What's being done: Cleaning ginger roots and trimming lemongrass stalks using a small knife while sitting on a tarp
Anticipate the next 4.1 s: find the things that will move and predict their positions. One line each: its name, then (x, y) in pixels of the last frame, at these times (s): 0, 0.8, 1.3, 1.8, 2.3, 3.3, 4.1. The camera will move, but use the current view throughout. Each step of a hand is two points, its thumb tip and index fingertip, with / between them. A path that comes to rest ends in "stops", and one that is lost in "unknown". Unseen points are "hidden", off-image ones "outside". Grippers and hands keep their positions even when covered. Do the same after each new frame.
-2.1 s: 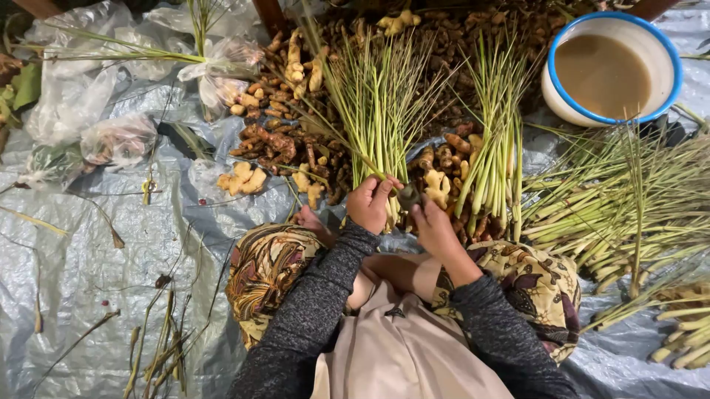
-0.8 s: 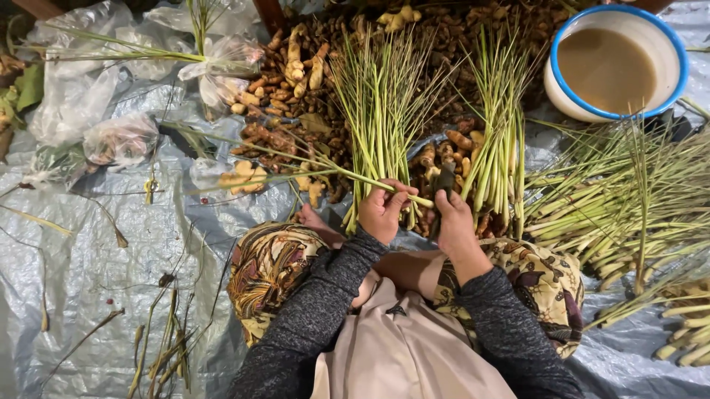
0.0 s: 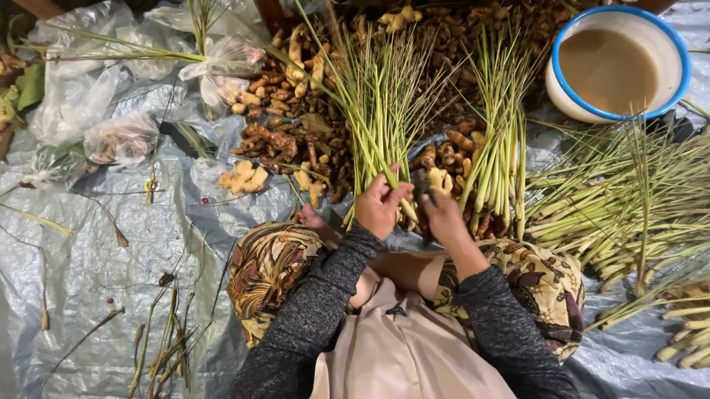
dark green scouring pad: (420, 183) (468, 167) (438, 182) (422, 206) (448, 183) (412, 209) (503, 186)
lemongrass stalk: (357, 131) (392, 155) hidden hidden hidden hidden hidden
lemongrass stalk: hidden (513, 136) (457, 124) (456, 132) (462, 135) (473, 152) (508, 181)
left hand: (404, 187)/(398, 163) (400, 185)/(397, 170) (424, 209)/(417, 198) (407, 190)/(408, 212) (414, 192)/(424, 211) (412, 207)/(415, 200) (427, 218)/(425, 236)
right hand: (418, 199)/(417, 210) (462, 180)/(459, 182) (438, 196)/(436, 200) (420, 191)/(424, 191) (455, 186)/(457, 177) (422, 203)/(412, 201) (509, 177)/(517, 178)

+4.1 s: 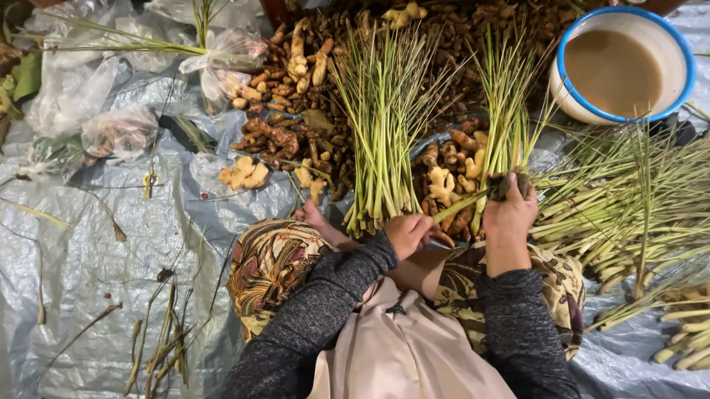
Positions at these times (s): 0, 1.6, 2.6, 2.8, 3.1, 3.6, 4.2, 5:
dark green scouring pad: (507, 185) (476, 179) (501, 181) (479, 178) (423, 197) (511, 172) (418, 200) (504, 177)
lemongrass stalk: (513, 181) (491, 162) (511, 176) (498, 169) (456, 129) (514, 171) (452, 129) (512, 172)
left hand: (430, 216)/(427, 234) (431, 223)/(432, 238) (439, 226)/(432, 236) (434, 223)/(421, 226) (412, 211)/(411, 216) (437, 224)/(427, 250) (416, 216)/(413, 222) (443, 234)/(440, 252)
right hand: (513, 176)/(522, 177) (488, 180)/(477, 183) (497, 185)/(504, 175) (483, 183)/(486, 172) (421, 199)/(422, 195) (503, 176)/(508, 170) (420, 202)/(417, 206) (496, 180)/(504, 172)

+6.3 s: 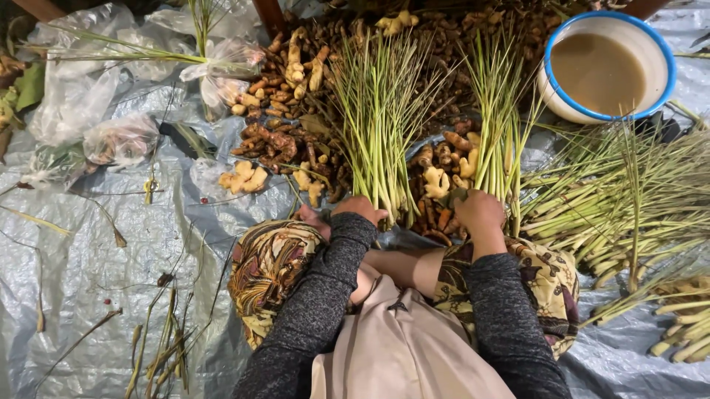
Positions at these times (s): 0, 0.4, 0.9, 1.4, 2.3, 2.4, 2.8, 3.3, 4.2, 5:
dark green scouring pad: (457, 198) (446, 191) (406, 209) (447, 188) (429, 191) (427, 195) (421, 202) (424, 202) (436, 186) (489, 171)
lemongrass stalk: (485, 139) (478, 118) (362, 108) (411, 107) (441, 103) (441, 103) (479, 118) (490, 139) (471, 148) (500, 166)
left hand: (388, 209)/(365, 214) (385, 192)/(368, 192) (396, 186)/(401, 190) (407, 190)/(410, 181) (410, 192)/(413, 195) (408, 192)/(410, 196) (413, 203)/(413, 212) (416, 215)/(405, 219) (425, 216)/(421, 223) (431, 224)/(433, 237)
right hand: (454, 204)/(465, 199) (437, 199)/(441, 198) (409, 213)/(411, 204) (462, 181)/(463, 178) (445, 189)/(434, 174) (442, 190)/(426, 180) (439, 191)/(426, 178) (425, 207)/(436, 195) (447, 179)/(436, 183) (492, 178)/(488, 175)

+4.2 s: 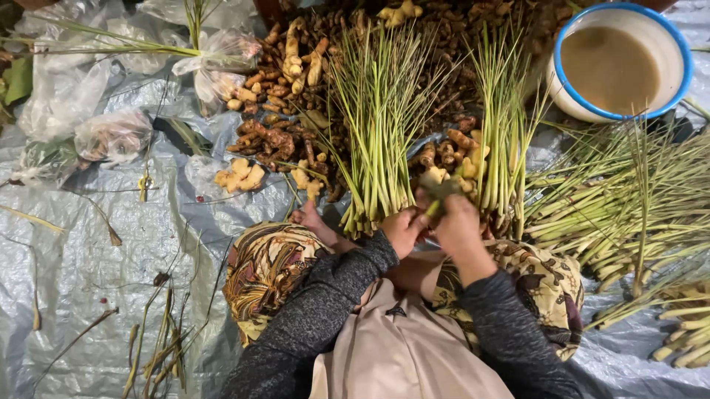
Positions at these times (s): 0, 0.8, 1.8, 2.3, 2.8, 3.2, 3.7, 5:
dark green scouring pad: (439, 190) (495, 173) (469, 175) (420, 189) (498, 169) (458, 177) (433, 186) (457, 171)
lemongrass stalk: (477, 150) (507, 168) (494, 157) (473, 115) (521, 158) (497, 155) (486, 121) (495, 132)
left hand: (426, 218)/(422, 225) (433, 226)/(434, 239) (428, 209)/(428, 236) (411, 207)/(409, 218) (430, 218)/(431, 238) (423, 215)/(414, 228) (422, 207)/(419, 218) (430, 219)/(433, 241)
right hand: (451, 183)/(439, 186) (497, 180)/(493, 177) (461, 184)/(476, 175) (422, 208)/(429, 193) (491, 182)/(507, 173) (454, 194)/(466, 186) (430, 195)/(434, 188) (453, 187)/(462, 185)

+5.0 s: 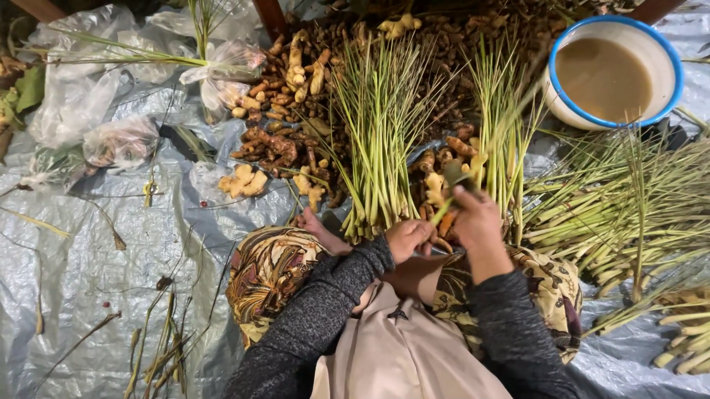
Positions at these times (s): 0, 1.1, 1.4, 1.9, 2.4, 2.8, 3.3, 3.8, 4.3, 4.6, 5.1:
dark green scouring pad: (457, 176) (467, 177) (477, 170) (462, 174) (423, 196) (425, 187) (440, 195) (477, 180) (419, 192) (424, 194) (483, 183)
lemongrass stalk: (494, 139) (366, 144) hidden hidden hidden hidden hidden hidden hidden hidden hidden
lemongrass stalk: hidden (492, 137) (498, 136) (463, 129) (448, 101) (468, 120) (484, 138) (507, 151) (454, 115) (471, 126) (510, 157)
left hand: (431, 224)/(434, 246) (378, 202)/(366, 196) (388, 196)/(370, 180) (408, 199)/(412, 215) (403, 197)/(407, 203) (419, 209)/(410, 215) (432, 226)/(420, 227) (438, 236)/(433, 238) (416, 209)/(413, 220) (419, 214)/(412, 216) (441, 238)/(434, 246)
right hand: (454, 192)/(463, 190) (462, 191)/(474, 188) (471, 177)/(477, 179) (464, 182)/(462, 190) (423, 196)/(410, 194) (429, 195)/(442, 195) (446, 194)/(466, 185) (479, 180)/(500, 173) (421, 196)/(429, 201) (417, 196)/(431, 200) (485, 192)/(482, 189)

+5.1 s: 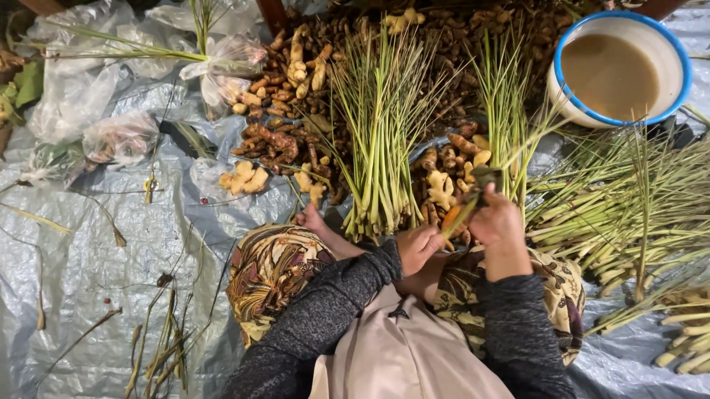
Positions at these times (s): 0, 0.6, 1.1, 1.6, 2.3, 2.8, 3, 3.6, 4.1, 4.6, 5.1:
dark green scouring pad: (485, 181) (416, 192) (486, 172) (454, 174) (498, 170) (423, 194) (438, 188) (524, 166) (481, 189) (478, 194) (443, 194)
lemongrass stalk: (513, 155) (447, 101) (507, 154) (487, 133) (516, 160) (469, 113) (488, 130) (520, 175) (371, 121) hidden hidden
lemongrass stalk: hidden hidden hidden hidden hidden hidden hidden hidden hidden (499, 131) (477, 127)
left hand: (442, 237)/(435, 245) (419, 210)/(415, 224) (437, 224)/(428, 243) (432, 214)/(425, 237) (443, 236)/(435, 260) (421, 210)/(418, 229) (429, 210)/(430, 229) (437, 238)/(432, 257) (382, 186)/(378, 197) (376, 193)/(365, 177) (431, 218)/(429, 220)
right hand: (486, 190)/(483, 188) (425, 199)/(425, 204) (486, 184)/(487, 182) (453, 204)/(453, 193) (501, 179)/(505, 185) (423, 200)/(422, 200) (441, 192)/(441, 191) (529, 173)/(526, 175) (482, 193)/(493, 194) (482, 201)/(492, 199) (440, 203)/(442, 198)

